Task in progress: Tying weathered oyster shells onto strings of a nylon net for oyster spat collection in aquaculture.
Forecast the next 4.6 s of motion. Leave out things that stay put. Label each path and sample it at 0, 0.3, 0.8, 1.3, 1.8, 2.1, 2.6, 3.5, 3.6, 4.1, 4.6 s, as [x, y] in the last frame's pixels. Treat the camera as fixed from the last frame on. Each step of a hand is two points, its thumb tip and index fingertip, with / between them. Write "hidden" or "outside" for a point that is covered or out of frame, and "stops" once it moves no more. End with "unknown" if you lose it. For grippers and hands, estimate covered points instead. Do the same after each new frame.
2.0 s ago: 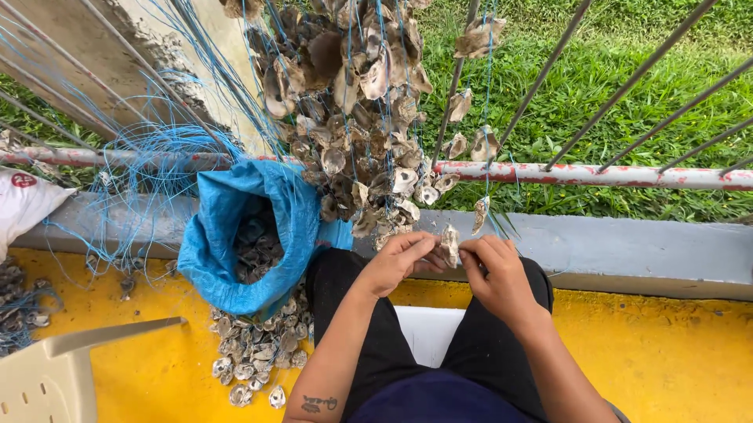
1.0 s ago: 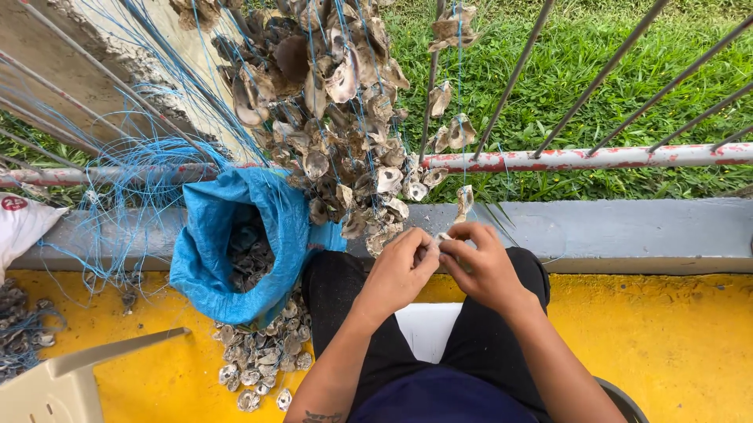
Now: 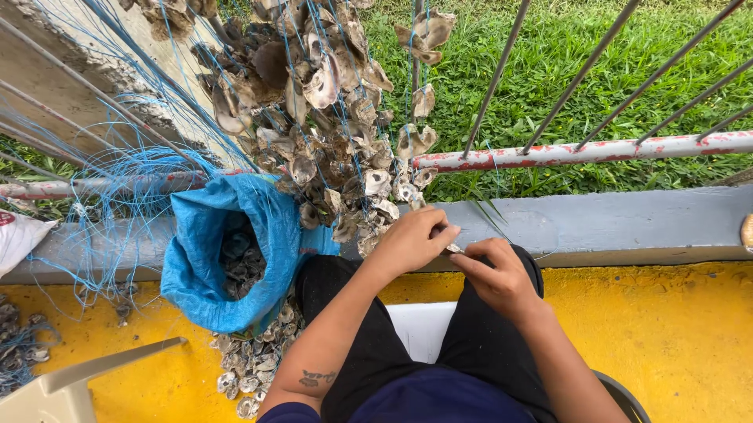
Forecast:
pale oyster shell: [453, 248] [462, 250] [465, 243] [470, 251] [450, 267] [441, 252] [453, 256] [459, 251] [457, 251] [446, 250] [447, 241]
blue string with tied oyster shells: [416, 139] [425, 139] [423, 143] [430, 145] [425, 138] [431, 137] [420, 138] [423, 137] [425, 138] [425, 142] [422, 148]
left hand: [456, 230]/[441, 235] [458, 241]/[440, 242] [454, 252]/[456, 241] [459, 250]/[462, 236] [456, 250]/[460, 218] [453, 239]/[451, 214] [451, 228]/[432, 219] [442, 229]/[446, 218] [443, 227]/[443, 219] [439, 222]/[430, 227] [442, 227]/[439, 234]
right hand: [465, 267]/[454, 256] [472, 267]/[463, 258] [467, 260]/[467, 253] [472, 244]/[472, 236] [462, 240]/[460, 240] [459, 232]/[457, 230] [458, 237]/[458, 217] [462, 226]/[455, 215] [457, 229]/[453, 218] [452, 238]/[449, 226] [450, 234]/[449, 220]

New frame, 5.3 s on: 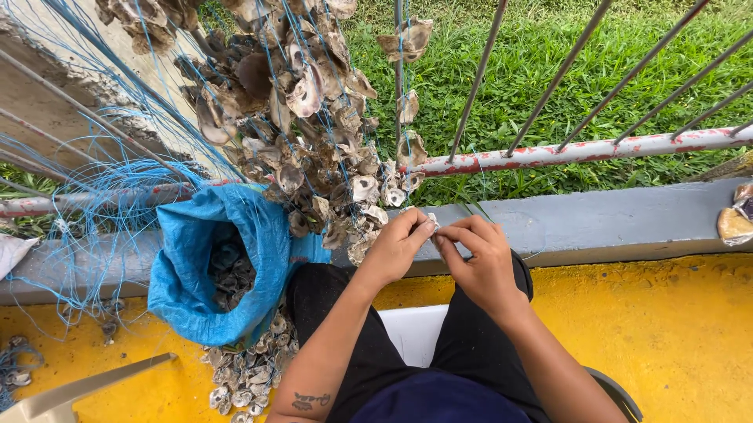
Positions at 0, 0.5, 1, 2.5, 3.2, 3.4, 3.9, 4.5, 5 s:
pale oyster shell: [434, 233] [433, 247] [430, 250] [446, 248] [438, 234] [437, 221] [427, 226] [426, 250] [438, 242]
left hand: [432, 224]/[427, 233] [432, 225]/[429, 232] [430, 225]/[427, 232] [426, 233]/[419, 232] [438, 240]/[442, 220] [436, 231]/[444, 214] [431, 238]/[430, 213] [427, 221]/[417, 221] [434, 234]/[434, 227]
right hand: [440, 239]/[440, 232] [441, 239]/[443, 229] [445, 237]/[439, 227] [451, 248]/[459, 243] [443, 241]/[447, 237] [447, 231]/[451, 232] [449, 243]/[453, 242] [443, 254]/[447, 248] [448, 233]/[446, 224]

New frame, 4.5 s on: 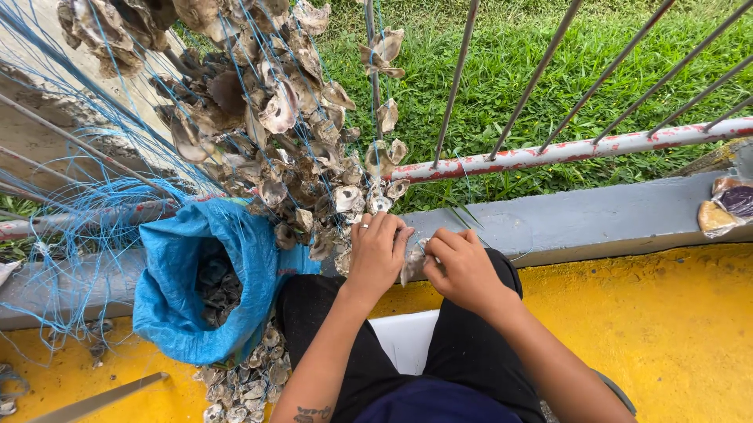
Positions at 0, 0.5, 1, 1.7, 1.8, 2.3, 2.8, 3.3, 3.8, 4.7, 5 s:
pale oyster shell: [413, 258] [423, 251] [422, 258] [424, 247] [426, 245] [428, 240] [417, 242] [416, 238] [424, 242] hidden hidden
blue string with tied oyster shells: [384, 154] [388, 163] [388, 162] [381, 163] [380, 163] [385, 159] [380, 168] [373, 162] [381, 164] [399, 141] [394, 140]
left hand: [412, 229]/[403, 230] [419, 242]/[419, 235] [425, 240]/[422, 240] [423, 238]/[418, 238] [424, 239]/[419, 238] [423, 236]/[420, 230] [417, 230]/[416, 234] [416, 233]/[413, 232] [416, 247]/[421, 235] [422, 251]/[426, 242] [415, 258]/[422, 249]
right hand: [430, 262]/[433, 256] [433, 241]/[431, 232] [435, 237]/[428, 221] [432, 240]/[431, 235] [437, 238]/[431, 231] [443, 237]/[431, 225] [427, 236]/[426, 229] [424, 237]/[424, 230] [433, 238]/[437, 235] [423, 258]/[425, 256] [418, 268]/[417, 268]

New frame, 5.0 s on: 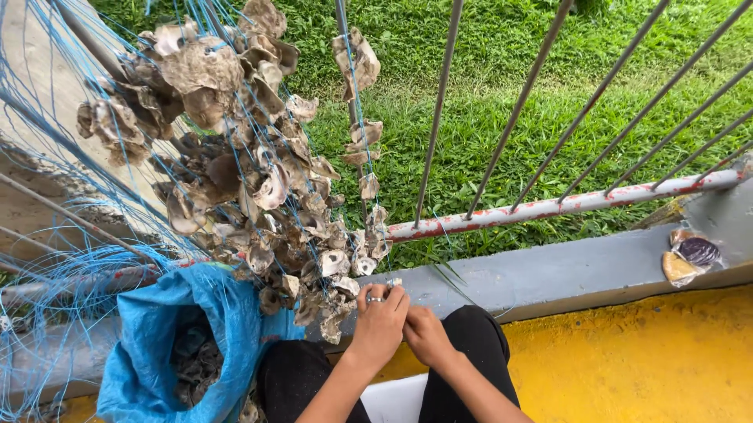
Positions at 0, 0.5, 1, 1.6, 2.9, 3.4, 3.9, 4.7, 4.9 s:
blue string with tied oyster shells: [375, 219] [369, 198] stops
blue nylon string: hidden hidden hidden hidden [237, 114] [183, 134] [264, 135] [339, 235] [365, 261]
left hand: [398, 312]/[404, 303] [393, 259]/[392, 240] outside outside [158, 189]/[176, 195] [204, 202]/[209, 194] [201, 212]/[203, 200] [326, 241]/[329, 217] [312, 226]/[327, 223]
right hand: [402, 322]/[400, 321] [395, 316]/[393, 304] [390, 337]/[402, 296] [390, 349]/[389, 323] [386, 362]/[381, 351] [348, 94]/[340, 75] outside [370, 254]/[366, 263] [405, 302]/[400, 310]

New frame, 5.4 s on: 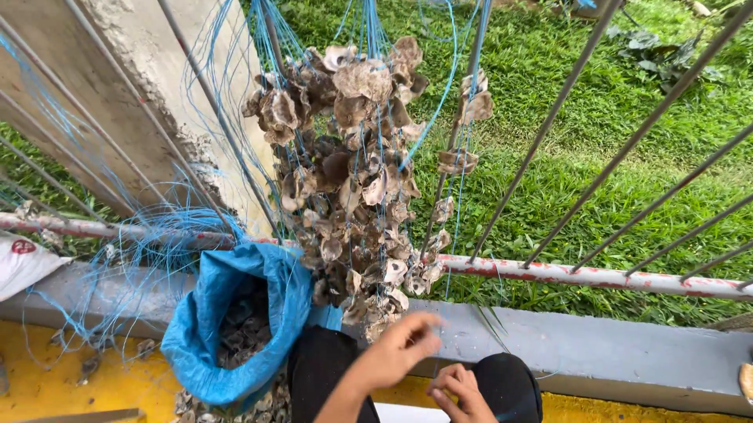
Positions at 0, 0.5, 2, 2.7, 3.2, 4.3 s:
blue nylon string: [441, 335] [466, 353] [556, 361] [509, 391] [484, 363] [489, 290]
brownish oyster shell: hidden hidden hidden [225, 320] [400, 279] [459, 282]
left hand: [437, 344]/[440, 330] [426, 346]/[420, 350] [276, 300]/[271, 298] [223, 312]/[213, 320] [401, 297]/[392, 262] [435, 276]/[466, 288]
right hand: [446, 389]/[442, 388] [546, 344]/[542, 337] [562, 390]/[554, 391] [590, 348]/[582, 350] [543, 332]/[548, 325] [497, 299]/[501, 292]

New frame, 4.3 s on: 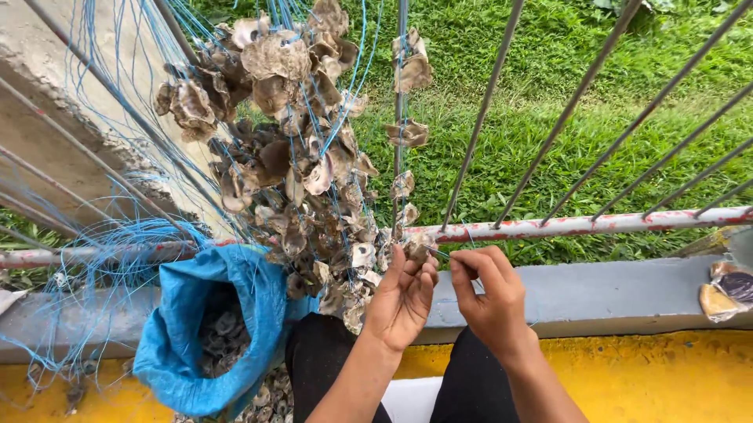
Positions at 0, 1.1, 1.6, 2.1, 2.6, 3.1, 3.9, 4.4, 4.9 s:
blue nylon string: [445, 254] [421, 264] [431, 276] [474, 266] [420, 273] [441, 218] [444, 117] [388, 144] [477, 112]
brownish oyster shell: [418, 249] [438, 279] [431, 289] [352, 226] [392, 230] [416, 209] [407, 53] [406, 41] [403, 53]
left hand: [393, 246]/[426, 255] [445, 291]/[437, 264] [455, 292]/[444, 282] [345, 234]/[342, 219] [399, 228]/[393, 219] [426, 210]/[418, 202] [413, 52]/[408, 35] [411, 50]/[410, 37] [410, 59]/[407, 46]
right hand: [454, 262]/[456, 254] [426, 285]/[429, 267] [450, 274]/[433, 274] [631, 297]/[603, 315] [408, 325]/[401, 310] [479, 232]/[461, 228] [488, 237]/[470, 214] [410, 121]/[408, 83] [438, 56]/[433, 41]

